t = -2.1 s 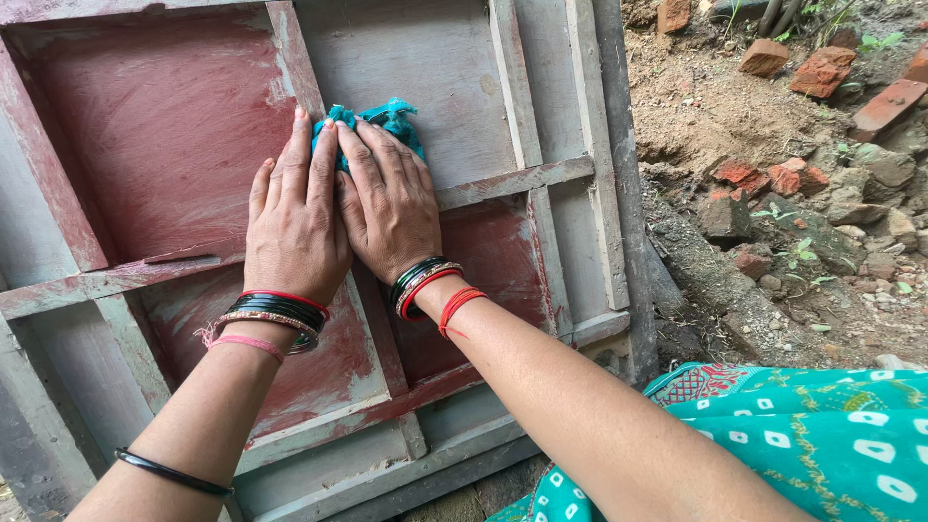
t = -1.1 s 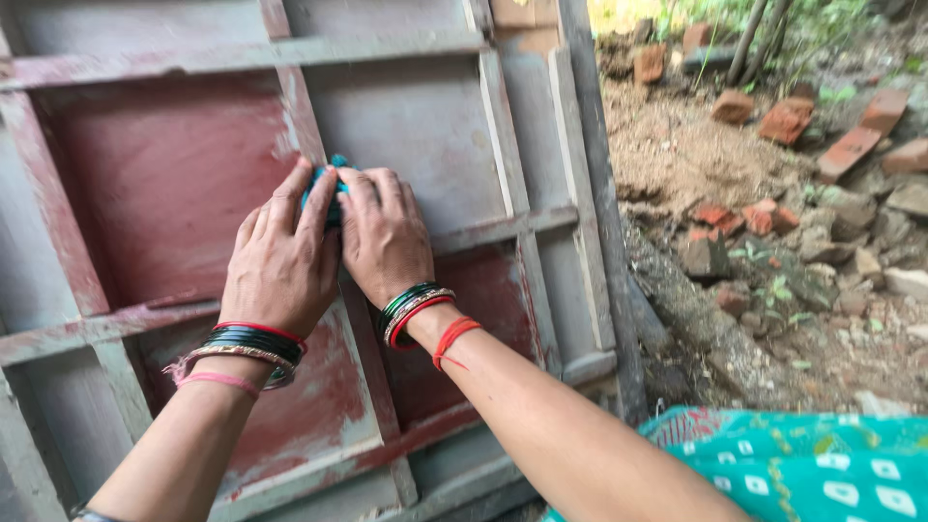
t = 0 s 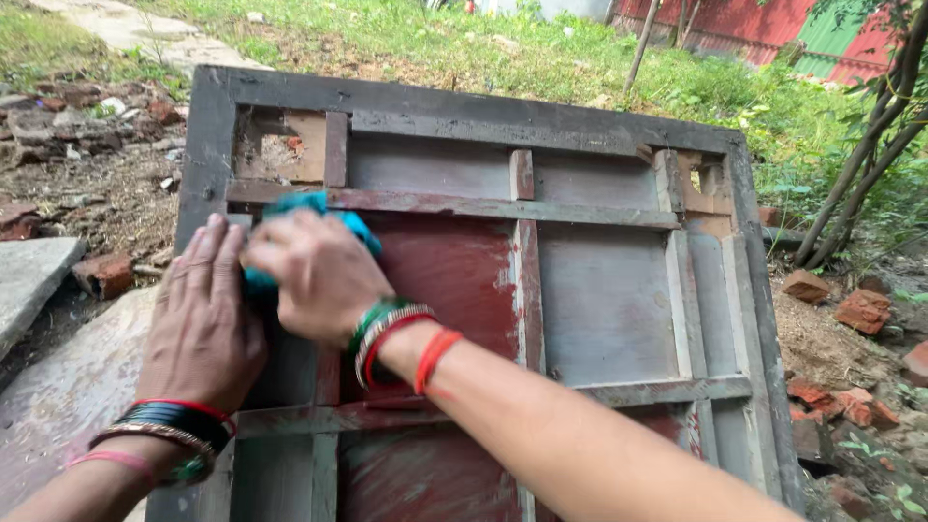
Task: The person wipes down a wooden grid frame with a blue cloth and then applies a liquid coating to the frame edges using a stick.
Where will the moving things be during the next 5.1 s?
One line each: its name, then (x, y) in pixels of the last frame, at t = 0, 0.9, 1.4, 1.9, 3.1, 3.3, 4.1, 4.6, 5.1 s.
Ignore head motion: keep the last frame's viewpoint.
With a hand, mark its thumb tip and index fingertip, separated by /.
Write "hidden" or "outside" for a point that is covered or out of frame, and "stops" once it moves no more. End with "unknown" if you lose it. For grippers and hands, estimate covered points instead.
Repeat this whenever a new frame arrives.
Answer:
blue cloth: (307, 239) (289, 357) (297, 330) (297, 292) (326, 438) (299, 386) (225, 255) (222, 294) (253, 322)
left hand: (248, 300)/(233, 222) (246, 401)/(195, 315) (232, 402)/(220, 322) (243, 410)/(216, 323) (271, 479)/(245, 394) (250, 436)/(218, 347) (246, 393)/(170, 343) (215, 406)/(143, 371) (200, 374)/(178, 338)
right hand: (286, 281)/(250, 259) (260, 410)/(226, 380) (269, 374)/(239, 340) (280, 324)/(237, 297) (291, 498)/(263, 457) (278, 429)/(242, 400) (223, 275)/(169, 275) (216, 302)/(182, 307) (281, 335)/(220, 341)

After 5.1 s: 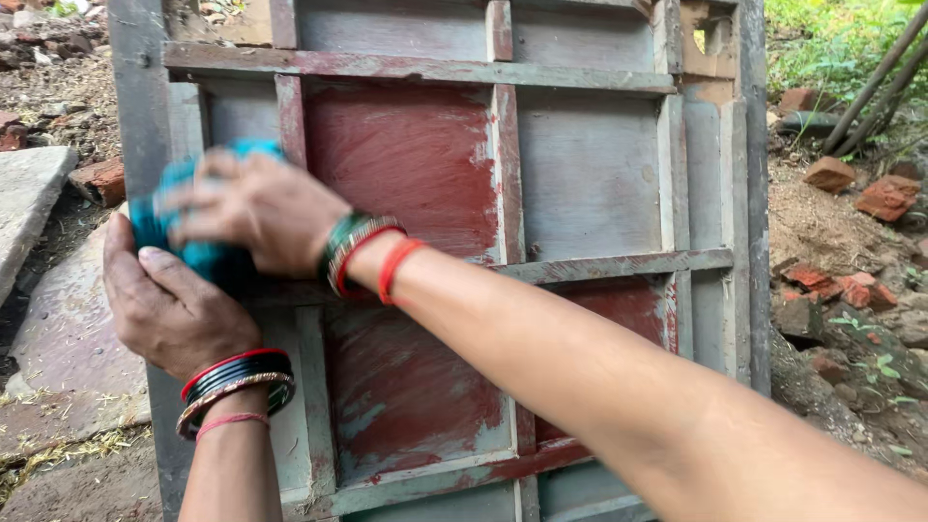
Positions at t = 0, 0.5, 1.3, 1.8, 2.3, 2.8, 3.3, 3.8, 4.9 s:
blue cloth: (206, 210) (198, 192) (232, 200) (240, 181) (247, 156) (227, 170) (240, 156) (280, 148) (282, 309)
left hand: (146, 257)/(119, 222) (169, 236)/(152, 206) (209, 234)/(198, 230) (213, 232)/(206, 209) (216, 211)/(191, 177) (209, 266)/(206, 255) (253, 218)/(237, 197) (262, 217)/(238, 203) (253, 416)/(215, 342)
right hand: (239, 224)/(172, 229) (231, 198)/(187, 181) (256, 222)/(235, 198) (248, 208)/(250, 177) (251, 204)/(256, 157) (267, 184)/(238, 136) (268, 182)/(257, 146) (283, 161)/(275, 150) (297, 370)/(269, 345)

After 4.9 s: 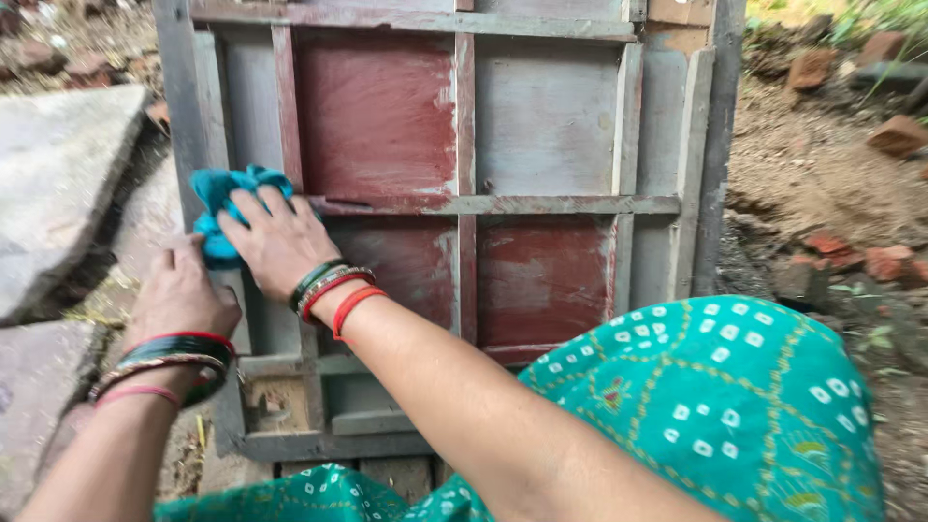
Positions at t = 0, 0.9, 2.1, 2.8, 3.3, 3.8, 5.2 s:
blue cloth: (235, 207) (256, 335) (202, 277) (128, 208) (119, 183) (122, 108) (170, 108)
left hand: (217, 282)/(193, 228) (188, 269)/(168, 242) (145, 268)/(151, 243) (131, 244)/(131, 225) (106, 203)/(89, 171) (109, 185)/(95, 155) (111, 88)/(121, 42)
right hand: (244, 253)/(225, 233) (253, 351)/(238, 343) (198, 312)/(193, 311) (150, 214)/(145, 212) (143, 195)/(113, 183) (160, 131)/(126, 119) (197, 126)/(185, 112)

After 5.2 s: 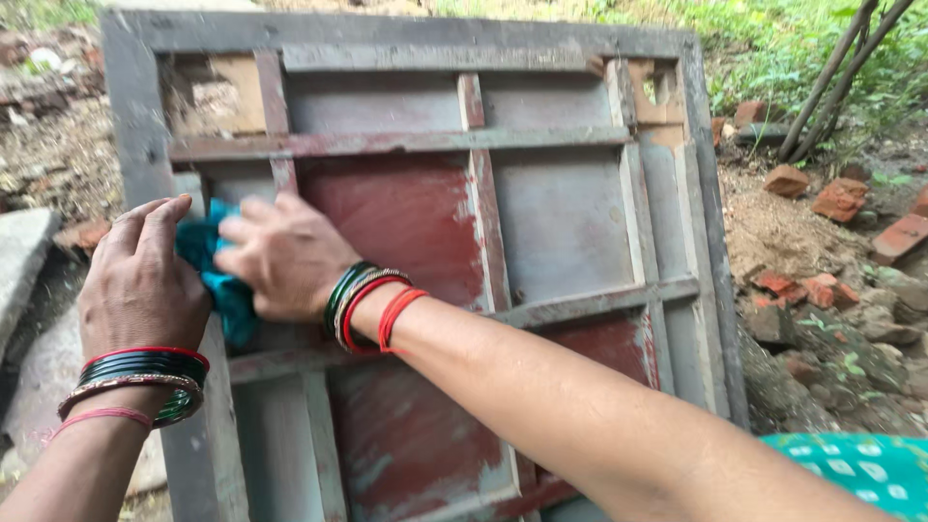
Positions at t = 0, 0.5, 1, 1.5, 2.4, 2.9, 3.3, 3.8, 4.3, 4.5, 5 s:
blue cloth: (225, 264) (201, 199) (203, 233) (129, 220) (168, 342) (245, 442) (281, 471) (263, 458) (265, 455) (268, 501) outside
left hand: (169, 257)/(182, 205) (169, 217)/(143, 162) (126, 196)/(106, 159) (21, 232)/(81, 218) (155, 439)/(146, 422) (233, 509)/(214, 475) outside/(289, 521) (299, 506)/(269, 465) (285, 498)/(268, 462) outside/(261, 507) outside
right hand: (257, 278)/(240, 265) (245, 202)/(208, 184) (241, 261)/(214, 246) (181, 274)/(141, 266) (193, 396)/(149, 368) (272, 469)/(230, 463) (327, 521)/(308, 507) (316, 489)/(295, 469) (306, 474)/(291, 460) (291, 521)/(280, 502) outside

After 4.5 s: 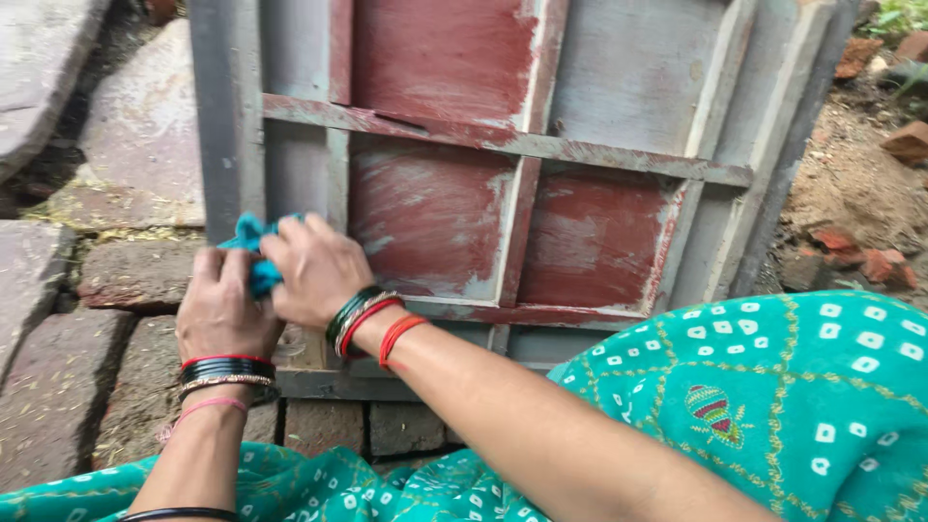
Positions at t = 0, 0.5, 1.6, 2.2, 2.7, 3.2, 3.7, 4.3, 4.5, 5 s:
blue cloth: (258, 252) (211, 284) (289, 299) (272, 317) (227, 267) (200, 236) (228, 252) (313, 247) (288, 231) (296, 254)
left hand: (269, 292)/(253, 256) (235, 331)/(209, 298) (290, 352)/(277, 303) (284, 353)/(265, 300) (215, 305)/(196, 286) (218, 286)/(179, 262) (241, 280)/(207, 252) (231, 236)/(226, 182) (220, 231)/(188, 196) (211, 227)/(200, 212)
right hand: (274, 275)/(268, 256) (241, 322)/(229, 317) (316, 348)/(290, 318) (289, 323)/(269, 310) (221, 312)/(200, 291) (208, 269)/(214, 266) (257, 282)/(237, 262) (285, 291)/(280, 285) (273, 246)/(262, 243) (292, 284)/(267, 281)

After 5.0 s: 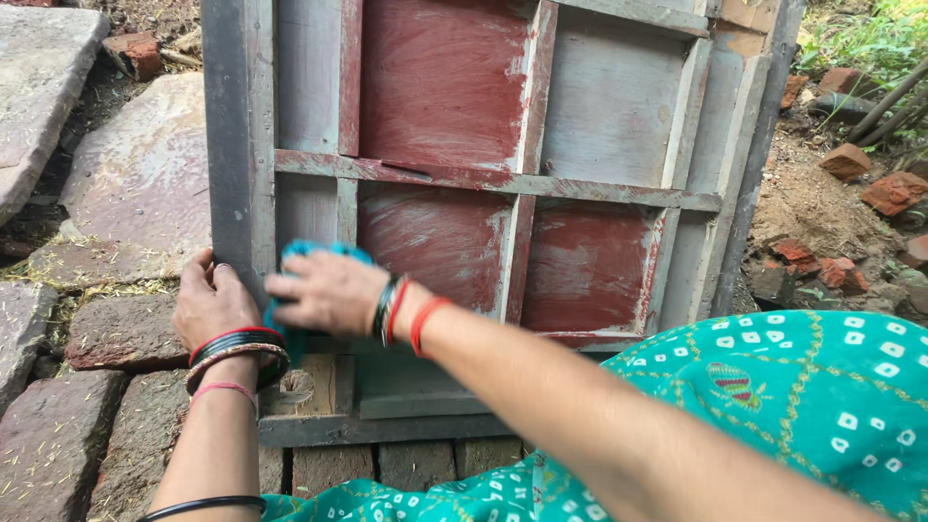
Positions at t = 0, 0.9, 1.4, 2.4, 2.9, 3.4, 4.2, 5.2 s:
blue cloth: (309, 290) (312, 278) (223, 227) (194, 124) (183, 109) (180, 23) (215, 91) (249, 17)
left hand: (219, 268)/(206, 254) (212, 267)/(199, 232) (147, 245)/(159, 246) (145, 155)/(142, 144) (158, 133)/(166, 137) (135, 99)/(155, 95) (159, 80)/(165, 69) (197, 79)/(175, 34)
right hand: (306, 319)/(282, 318) (294, 316)/(294, 314) (215, 282)/(192, 274) (219, 166)/(197, 155) (218, 156)/(174, 142) (239, 96)/(185, 66) (262, 172)/(209, 143) (252, 55)/(231, 14)

